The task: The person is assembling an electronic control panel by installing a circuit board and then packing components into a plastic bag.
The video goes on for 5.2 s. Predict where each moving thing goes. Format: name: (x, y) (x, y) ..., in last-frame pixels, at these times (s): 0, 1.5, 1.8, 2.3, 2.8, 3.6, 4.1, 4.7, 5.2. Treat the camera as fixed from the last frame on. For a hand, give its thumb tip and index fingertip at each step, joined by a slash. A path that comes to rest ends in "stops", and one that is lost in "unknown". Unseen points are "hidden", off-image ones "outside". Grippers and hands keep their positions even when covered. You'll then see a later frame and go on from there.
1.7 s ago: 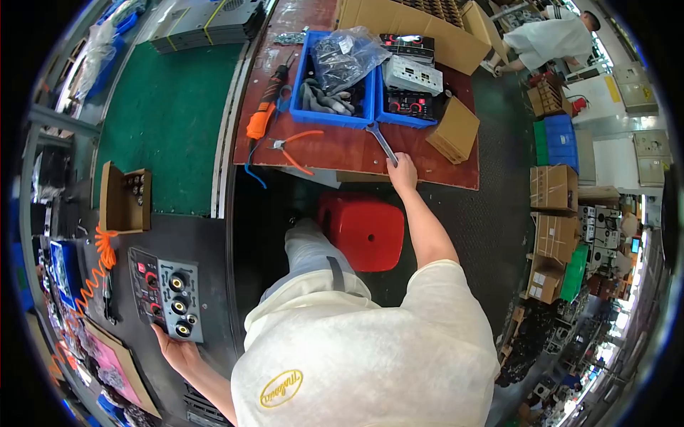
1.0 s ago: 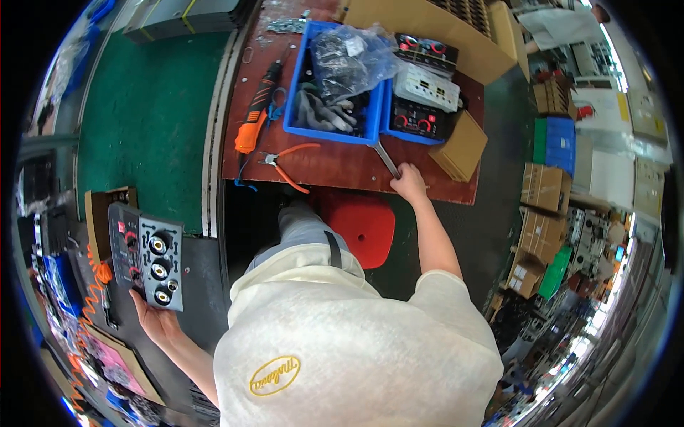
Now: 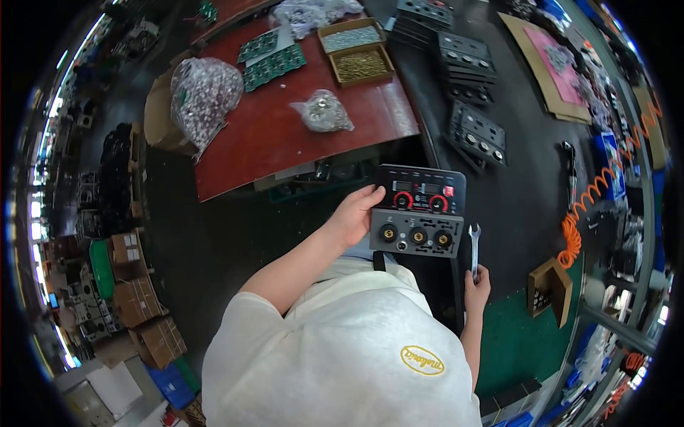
black and grey control panel with green circuit board: (419, 211) (255, 156) (317, 136) (434, 224) (504, 268) (496, 245) (485, 240) (475, 212) (477, 216)
silver open-end wrench: (474, 254) (368, 108) stops
left hand: (383, 189)/(395, 188) (215, 154)/(225, 148) (281, 117)/(295, 116) (431, 186)/(438, 192) (509, 234)/(513, 234) (501, 222)/(500, 226) (495, 221)/(495, 218) (494, 198)/(494, 192) (502, 197)/(497, 192)
right hand: (469, 272)/(475, 269) (325, 113)/(339, 103) (352, 118)/(350, 122) (469, 246)/(465, 239) (522, 295)/(525, 289) (493, 250)/(509, 244) (474, 230)/(483, 227) (422, 375)/(420, 376) (425, 375)/(423, 382)

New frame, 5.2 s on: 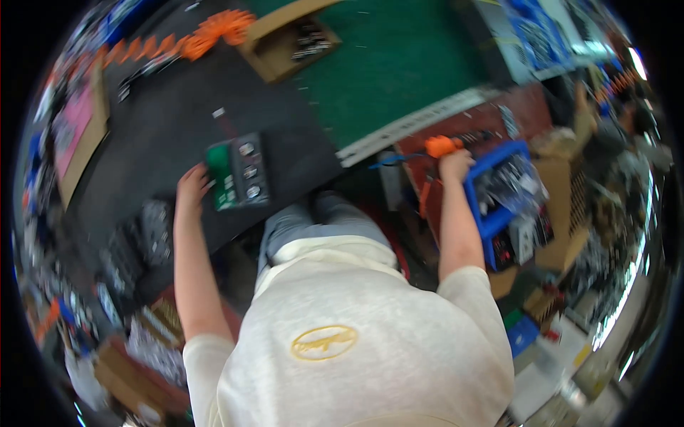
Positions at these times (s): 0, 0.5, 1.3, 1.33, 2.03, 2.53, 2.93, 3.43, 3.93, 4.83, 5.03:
orange and black electric screwdriver: (456, 143) (456, 143) (456, 143) (456, 143) (458, 145) (459, 146) (454, 141) (400, 156) (305, 184) (214, 359) (243, 379)
left hand: (201, 165)/(203, 161) (258, 169)/(258, 156) (351, 198)/(342, 191) (351, 198)/(342, 191) (402, 233)/(403, 222) (295, 209)/(300, 193) (286, 211)/(290, 195) (365, 180)/(380, 149) (294, 215)/(279, 202) (176, 318)/(169, 316) (180, 312)/(170, 308)
right hand: (452, 156)/(463, 154) (416, 168)/(427, 158) (352, 166)/(337, 151) (352, 163)/(337, 147) (388, 104)/(362, 97) (449, 127)/(469, 137) (452, 122)/(475, 142) (403, 163)/(408, 128) (323, 227)/(311, 184) (206, 319)/(206, 284) (239, 351)/(260, 326)

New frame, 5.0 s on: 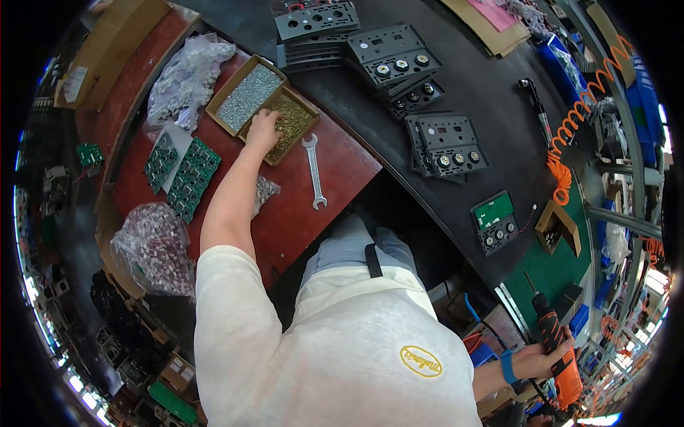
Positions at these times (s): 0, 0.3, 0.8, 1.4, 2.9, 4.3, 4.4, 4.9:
orange and black electric screwdriver: (557, 350) (549, 354) (545, 344) (532, 323) (568, 291) (572, 275) (572, 272) (571, 262)
left hand: (278, 132)/(280, 116) (272, 121)/(273, 114) (266, 113)/(266, 112) (395, 166)/(405, 169) (504, 231)/(505, 237) (501, 216)/(501, 223) (497, 206)/(495, 212) (494, 207)/(484, 192)
right hand: (570, 341)/(578, 341) (563, 347)/(571, 349) (559, 333)/(566, 334) (551, 324)/(561, 313) (584, 288)/(592, 273) (586, 269)/(592, 256) (586, 265)/(592, 254) (575, 249)/(583, 245)

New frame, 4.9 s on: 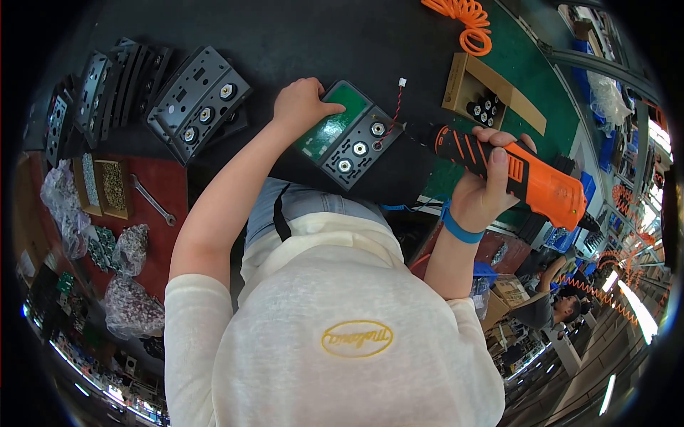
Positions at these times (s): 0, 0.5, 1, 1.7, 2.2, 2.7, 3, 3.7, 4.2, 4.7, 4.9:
black and grey control panel with green circuit board: (348, 135) (347, 135) (349, 136) (350, 136) (351, 136) (350, 137) (350, 136) (351, 132) (349, 134) (400, 176) (400, 176)
orange and black electric screwdriver: (507, 169) (502, 160) (507, 171) (502, 173) (500, 170) (497, 167) (492, 161) (490, 145) (487, 100) (490, 95) (491, 104)
left hand: (340, 109)/(318, 96) (342, 105)/(320, 99) (352, 116)/(327, 106) (351, 118)/(327, 103) (352, 118)/(328, 103) (351, 118)/(329, 101) (351, 117)/(329, 101) (353, 108)/(335, 90) (348, 106)/(328, 89) (493, 128)/(488, 75) (489, 136)/(488, 84)
right hand: (498, 152)/(523, 134) (495, 144)/(515, 128) (499, 153)/(522, 142) (487, 148)/(517, 143) (490, 147)/(514, 138) (461, 132)/(497, 129) (451, 127)/(491, 121) (429, 110)/(475, 98) (443, 88)/(479, 71) (427, 85)/(473, 64) (430, 93)/(471, 76)

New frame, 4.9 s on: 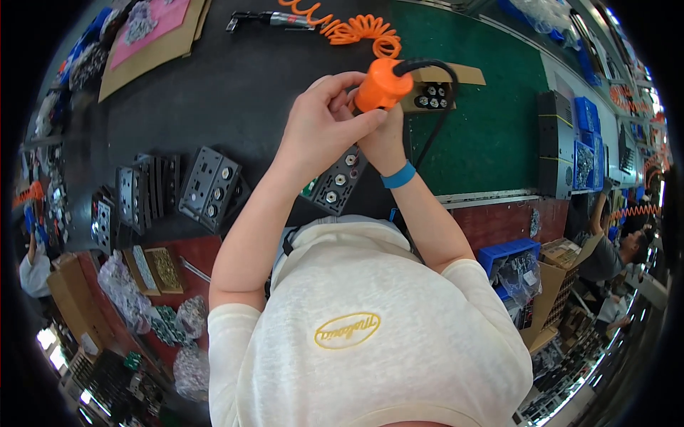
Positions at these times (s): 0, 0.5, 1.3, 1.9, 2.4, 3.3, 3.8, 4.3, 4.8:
black and grey control panel with green circuit board: (332, 181) (329, 170) (330, 171) (331, 169) (334, 169) stops
orange and black electric screwdriver: (378, 91) (389, 122) (383, 125) (368, 179) (418, 161) (428, 162) (432, 162) (442, 149) (424, 117)
handful of small brass screws: hidden hidden hidden hidden (305, 151) (323, 163) (331, 161) hidden hidden
left hand: (378, 114)/(362, 80) (309, 147)/(293, 156) (320, 165)/(304, 158) (328, 157)/(310, 146) (295, 130)/(315, 133) (321, 157)/(334, 147) (325, 159)/(332, 154) (316, 157)/(305, 146) (327, 177)/(309, 148)
right hand: (337, 112)/(359, 81) (342, 128)/(364, 98) (345, 127)/(363, 101) (332, 177)/(333, 139) (414, 153)/(438, 113) (429, 159)/(447, 118) (434, 160)/(451, 120) (435, 142)/(459, 108) (404, 107)/(423, 85)

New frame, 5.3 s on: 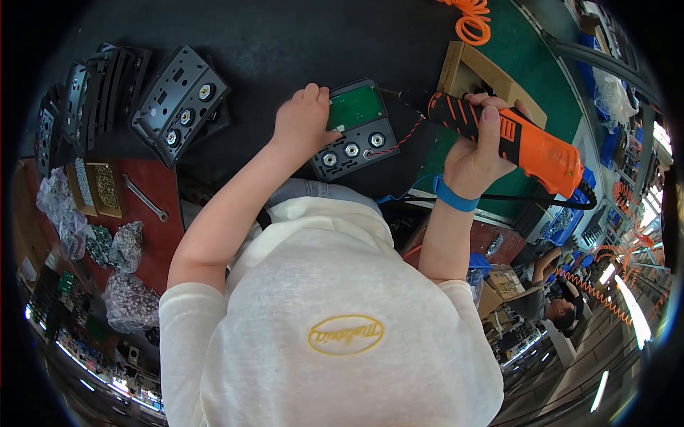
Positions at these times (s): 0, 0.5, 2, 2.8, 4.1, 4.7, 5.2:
orange and black electric screwdriver: (502, 136) (476, 71) (498, 233) hidden (470, 247) (474, 195) (463, 157)
left hand: (331, 134)/(324, 91) (333, 131)/(326, 88) (321, 89)/(357, 103) (331, 127)/(343, 124) (318, 118)/(331, 125) (316, 125)/(311, 103) (318, 132)/(318, 97)
right hand: (490, 109)/(517, 101) (407, 56)/(445, 36) (487, 223)/(537, 187) unknown

